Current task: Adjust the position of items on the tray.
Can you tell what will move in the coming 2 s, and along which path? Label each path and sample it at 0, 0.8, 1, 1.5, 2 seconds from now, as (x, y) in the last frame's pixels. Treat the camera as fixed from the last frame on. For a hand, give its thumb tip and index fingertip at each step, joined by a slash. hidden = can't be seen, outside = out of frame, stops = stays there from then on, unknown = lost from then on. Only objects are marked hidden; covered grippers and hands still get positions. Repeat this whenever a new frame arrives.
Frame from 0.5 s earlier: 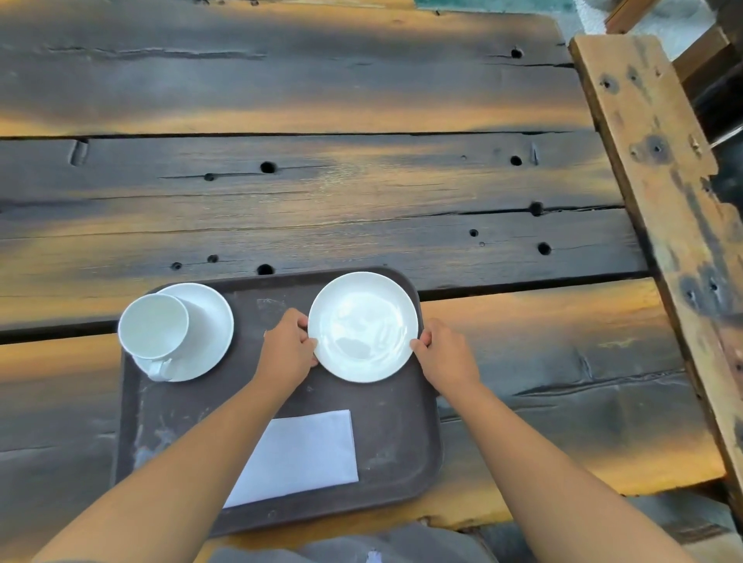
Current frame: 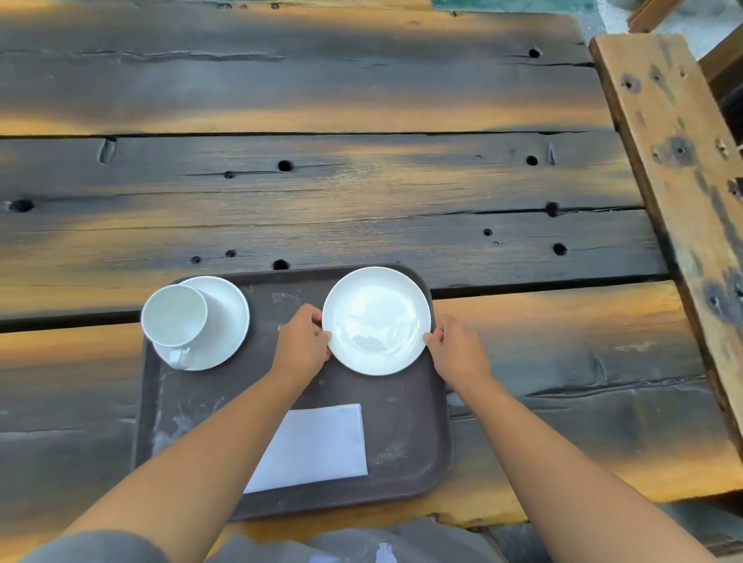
folded white napkin: (303, 448) (303, 448) (303, 448) (293, 445) (285, 431)
left hand: (322, 334)/(323, 326) (271, 412)/(264, 384) (254, 433)/(262, 408) (259, 492)/(266, 444) (250, 483)/(255, 429)
right hand: (429, 333)/(439, 342) (342, 392)/(358, 376) (328, 426)/(341, 403) (318, 493)/(324, 438) (307, 480)/(315, 426)

